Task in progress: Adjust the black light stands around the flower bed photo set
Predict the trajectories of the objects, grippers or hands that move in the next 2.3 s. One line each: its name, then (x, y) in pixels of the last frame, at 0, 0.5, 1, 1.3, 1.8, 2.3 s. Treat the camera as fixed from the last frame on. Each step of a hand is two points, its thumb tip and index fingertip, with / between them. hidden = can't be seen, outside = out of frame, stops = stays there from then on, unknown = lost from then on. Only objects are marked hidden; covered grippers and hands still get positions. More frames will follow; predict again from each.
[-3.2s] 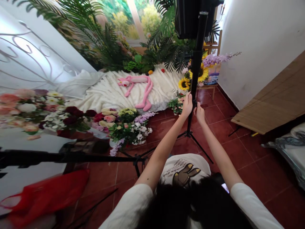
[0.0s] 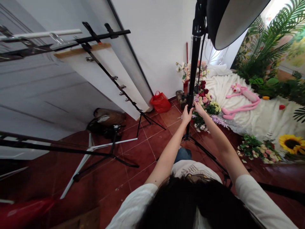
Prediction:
black light stand with softbox: (191, 94) (190, 96) (191, 94) (191, 91) (191, 87) (191, 85)
left hand: (193, 107)/(189, 104) (193, 108)/(190, 104) (192, 107)/(190, 105) (193, 106)/(190, 105) (194, 99)/(191, 97) (195, 95)/(192, 94)

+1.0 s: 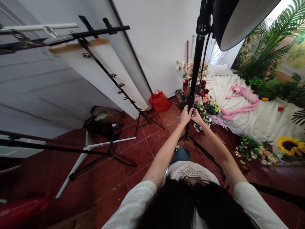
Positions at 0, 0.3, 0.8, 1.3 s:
black light stand with softbox: (192, 95) (192, 93) (192, 89) (193, 87)
left hand: (192, 108)/(191, 106) (193, 107)/(191, 106) (195, 100)/(192, 98) (196, 96)/(192, 94)
right hand: (187, 116)/(189, 108) (184, 113)/(187, 105) (184, 112)/(187, 105) (194, 105)/(193, 108)

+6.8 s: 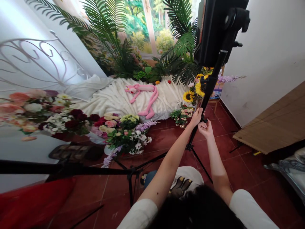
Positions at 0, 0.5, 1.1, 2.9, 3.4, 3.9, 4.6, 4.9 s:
black light stand with LED panel: (207, 97) (206, 97) (206, 96) (204, 106) stops
right hand: (205, 118)/(207, 126) (203, 119)/(207, 125) (205, 123)/(206, 123) (196, 111)/(200, 107) (210, 119)/(211, 118) (204, 121)/(208, 119) (202, 124)/(205, 120) (205, 125)/(205, 120)

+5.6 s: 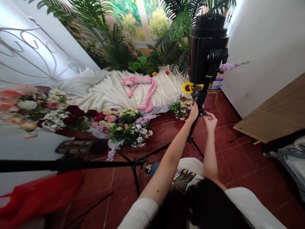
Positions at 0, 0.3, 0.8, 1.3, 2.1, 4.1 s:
black light stand with LED panel: (202, 99) (203, 99) (170, 132) stops
black light stand with softbox: (69, 165) (69, 165) (69, 165) (69, 165) outside outside
right hand: (201, 114)/(204, 111) (202, 112)/(203, 113) (184, 112)/(188, 117) (143, 124)/(151, 125) (58, 153)/(73, 154) (26, 143)/(38, 148)

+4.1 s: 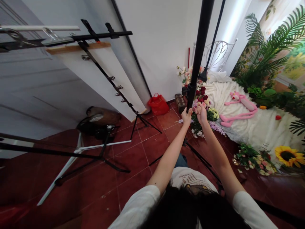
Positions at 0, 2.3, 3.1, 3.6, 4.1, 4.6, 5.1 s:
black light stand with softbox: (191, 97) (189, 105) (189, 105) (189, 105) (190, 106) (196, 125) (196, 125)
left hand: (191, 108)/(191, 113) (183, 109)/(188, 111) (182, 110)/(187, 111) (183, 110)/(187, 112) (183, 110)/(188, 112) (193, 136)/(193, 134) (273, 179)/(273, 183)
right hand: (198, 102)/(195, 106) (193, 117)/(193, 111) (194, 110)/(192, 110) (192, 109)/(194, 109) (204, 139)/(203, 140) (233, 178)/(232, 176) (270, 219)/(268, 216)

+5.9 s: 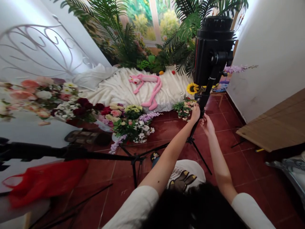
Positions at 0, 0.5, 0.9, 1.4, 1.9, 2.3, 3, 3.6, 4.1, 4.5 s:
black light stand with LED panel: (204, 101) (203, 100) (203, 100) (204, 99) (205, 95) (207, 90) (209, 85) (209, 85) (208, 88) (208, 89)
left hand: (198, 102)/(203, 106) (199, 101)/(204, 107) (197, 102)/(204, 109) (205, 109)/(202, 108) (205, 105)/(204, 105) (207, 98)/(205, 100) (211, 90)/(211, 90) (212, 90)/(211, 90) (212, 95)/(209, 94) (211, 102)/(206, 104)
right hand: (203, 112)/(205, 120) (202, 118)/(208, 121) (214, 109)/(218, 114) (199, 117)/(203, 111) (197, 115)/(200, 108) (196, 114)/(199, 108) (204, 118)/(206, 115) (206, 112)/(207, 122) (207, 112)/(206, 123) (204, 113)/(207, 121)

